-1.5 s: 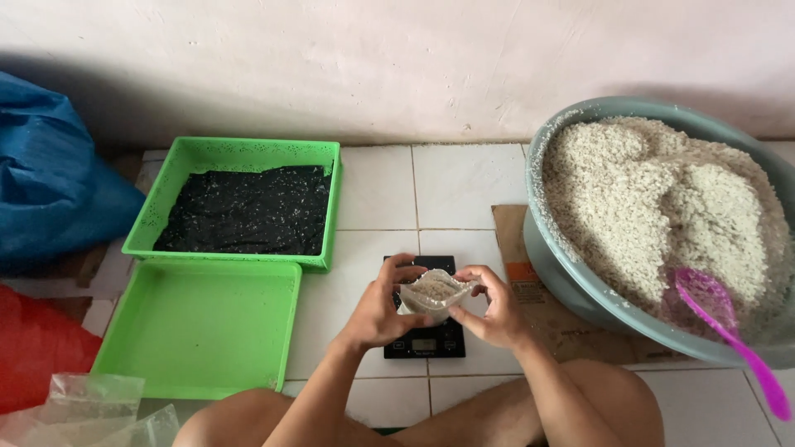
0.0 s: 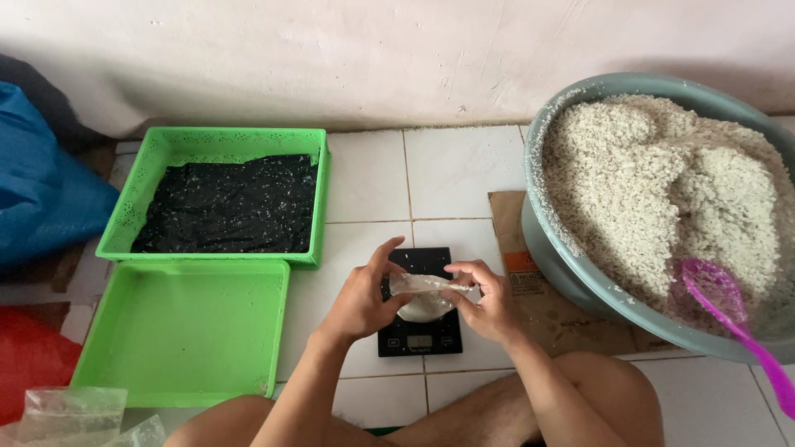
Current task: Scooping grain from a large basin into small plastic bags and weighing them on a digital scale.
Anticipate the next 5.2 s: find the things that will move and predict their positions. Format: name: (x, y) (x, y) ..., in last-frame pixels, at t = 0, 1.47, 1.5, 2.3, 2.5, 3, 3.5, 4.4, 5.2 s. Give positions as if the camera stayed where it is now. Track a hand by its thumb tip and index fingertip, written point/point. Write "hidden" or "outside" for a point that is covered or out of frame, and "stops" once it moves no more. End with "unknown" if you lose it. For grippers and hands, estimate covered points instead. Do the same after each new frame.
small clear plastic bag of grain: (427, 299) (422, 304) (424, 304) (419, 308) (418, 307) stops
left hand: (407, 303)/(399, 236) (412, 301)/(412, 244) (411, 301)/(412, 244) (404, 306)/(405, 245) (403, 301)/(404, 252) (399, 293)/(404, 255) (401, 296)/(398, 254) (399, 294)/(402, 266) (402, 297)/(405, 265)
right hand: (442, 294)/(445, 270) (437, 294)/(436, 292) (437, 295)/(435, 291) (434, 298)/(439, 297) (434, 300)/(435, 295) (426, 297)/(428, 295) (425, 296)/(426, 294) (421, 296)/(421, 291) (421, 300)/(422, 299)

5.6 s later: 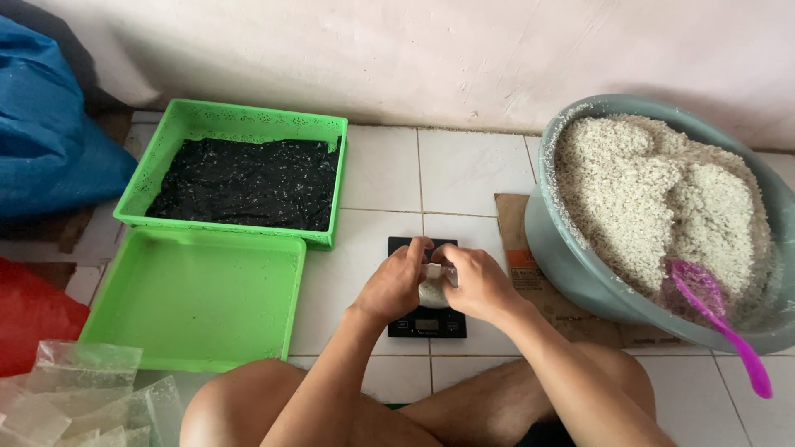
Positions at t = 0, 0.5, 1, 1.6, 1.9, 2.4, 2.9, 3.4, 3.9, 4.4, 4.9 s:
small clear plastic bag of grain: (432, 288) (432, 289) (435, 290) (441, 282) (442, 280) (448, 275) stops
left hand: (419, 276)/(429, 243) (419, 275)/(428, 243) (419, 274)/(431, 254) (427, 277)/(432, 278) (427, 277)/(433, 276) (426, 266)/(431, 274) (424, 263)/(434, 272) (428, 263)/(434, 271) (428, 261)/(435, 271) (433, 263)/(436, 271) (433, 265)/(437, 272)
right hand: (445, 279)/(437, 266) (438, 280)/(438, 276) (444, 281)/(441, 280) (453, 274)/(451, 272) (448, 275)/(448, 271) (466, 277)/(467, 274) (458, 269)/(458, 264) (463, 273)/(461, 264) (464, 270)/(463, 260) (462, 271)/(462, 256) (451, 270)/(458, 251)

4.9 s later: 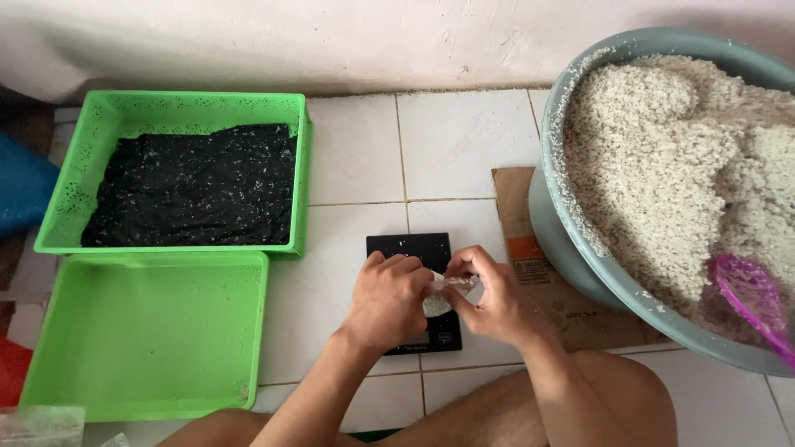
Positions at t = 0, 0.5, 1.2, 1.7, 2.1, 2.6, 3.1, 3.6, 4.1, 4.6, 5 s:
left hand: (419, 286)/(424, 294) (417, 284)/(425, 292) (420, 284)/(424, 294) (421, 285)/(426, 291) (423, 290)/(427, 292) (423, 290)/(426, 290) (384, 298)/(402, 260) (398, 288)/(404, 261) (393, 285)/(394, 273) (401, 292)/(406, 297) (414, 289)/(413, 299)
right hand: (441, 292)/(447, 271) (435, 294)/(449, 266) (460, 288)/(460, 288) (454, 288)/(454, 287) (447, 289)/(449, 287) (439, 291)/(445, 287) (458, 294)/(455, 264) (461, 309)/(456, 282) (455, 306)/(451, 280) (452, 295)/(447, 291) (444, 295)/(443, 292)

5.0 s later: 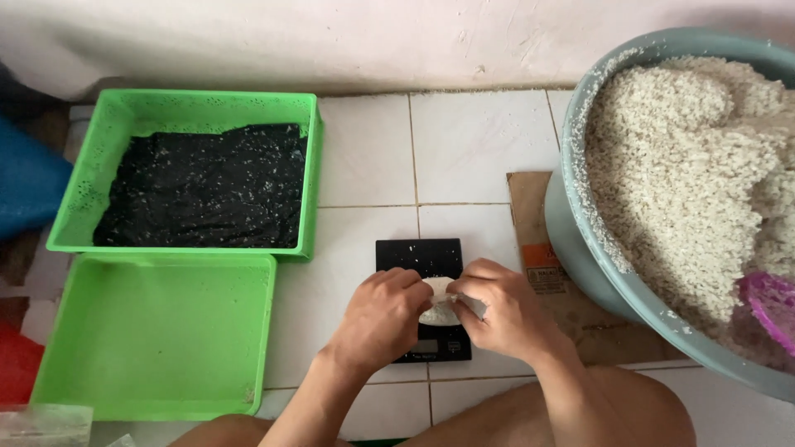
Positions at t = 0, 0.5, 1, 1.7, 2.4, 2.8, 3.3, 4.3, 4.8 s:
small clear plastic bag of grain: (440, 303) (439, 300) (438, 301) (438, 299) (441, 296) (441, 298) (430, 309) (771, 185) (763, 189)
left hand: (423, 297)/(422, 308) (422, 288)/(427, 300) (411, 292)/(413, 305) (401, 290)/(413, 273) (429, 280)/(392, 274) (443, 285)/(397, 277) (465, 352)/(406, 282) (664, 189)/(766, 125) (657, 194)/(764, 132)
right hand: (454, 304)/(453, 302) (452, 300)/(451, 299) (457, 304)/(460, 304) (464, 302)/(466, 304) (478, 280)/(484, 312) (464, 316)/(462, 318) (476, 322)/(469, 317) outside (789, 246)/outside

